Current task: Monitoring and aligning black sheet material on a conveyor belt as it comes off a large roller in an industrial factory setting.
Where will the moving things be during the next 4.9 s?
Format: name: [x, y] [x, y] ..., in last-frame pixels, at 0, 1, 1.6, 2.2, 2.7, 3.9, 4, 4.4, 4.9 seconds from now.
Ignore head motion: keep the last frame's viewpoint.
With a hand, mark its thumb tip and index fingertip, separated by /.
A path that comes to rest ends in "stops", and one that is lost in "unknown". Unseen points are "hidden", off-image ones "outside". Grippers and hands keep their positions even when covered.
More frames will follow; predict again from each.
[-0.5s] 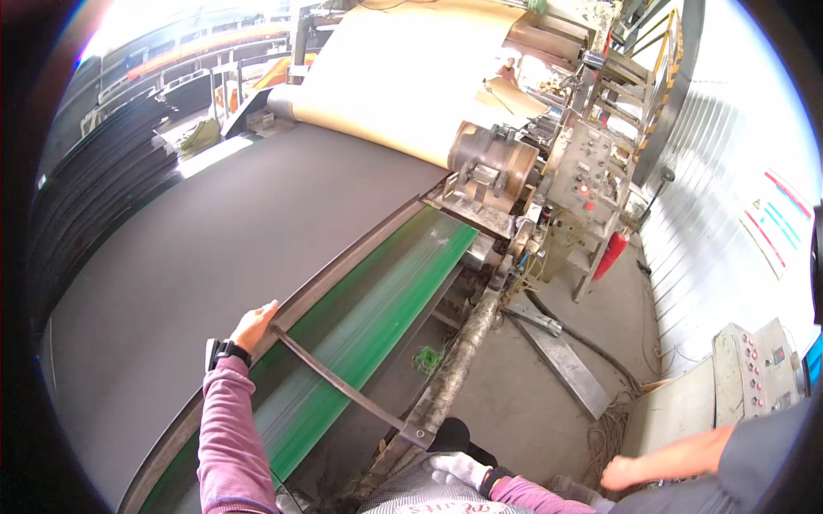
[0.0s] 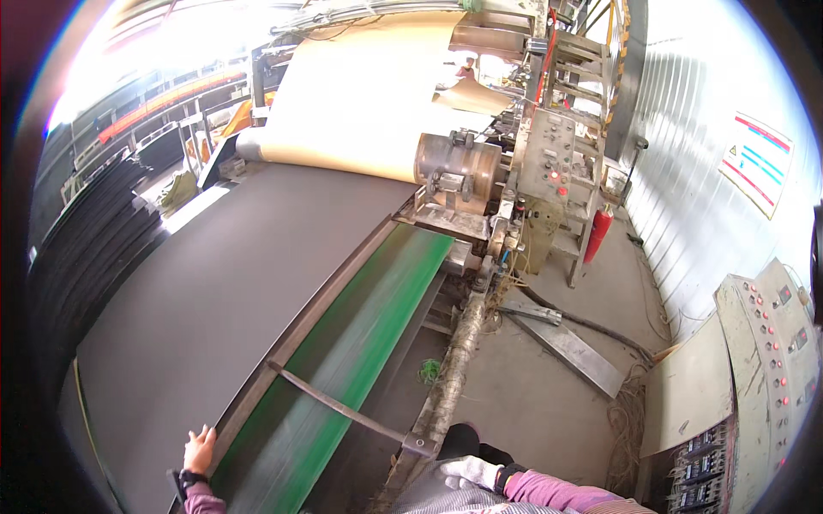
large black sheet: [238, 283] [217, 277] [217, 277] [217, 277] [217, 277] hidden hidden hidden hidden
large black sheet: hidden [115, 438] [126, 408] [152, 374] [177, 334] [155, 362] [161, 355] [197, 316] [310, 197]
left hand: [212, 437]/[211, 427] [225, 403]/[222, 415] [185, 454]/[169, 456] [175, 437]/[179, 452] [201, 437]/[201, 450] [191, 430]/[195, 445] [205, 428]/[208, 441] [181, 448]/[182, 462] [214, 402]/[209, 402]

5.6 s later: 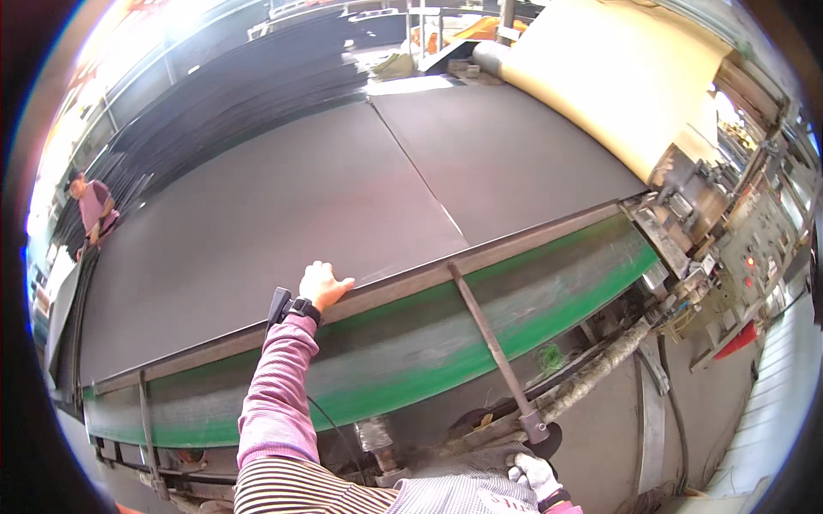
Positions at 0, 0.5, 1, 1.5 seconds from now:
large black sheet: [257, 231] [321, 197] [364, 188] [429, 178]
left hand: [349, 279]/[326, 270] [247, 296]/[240, 307] [244, 291]/[238, 305] [344, 280]/[327, 287]

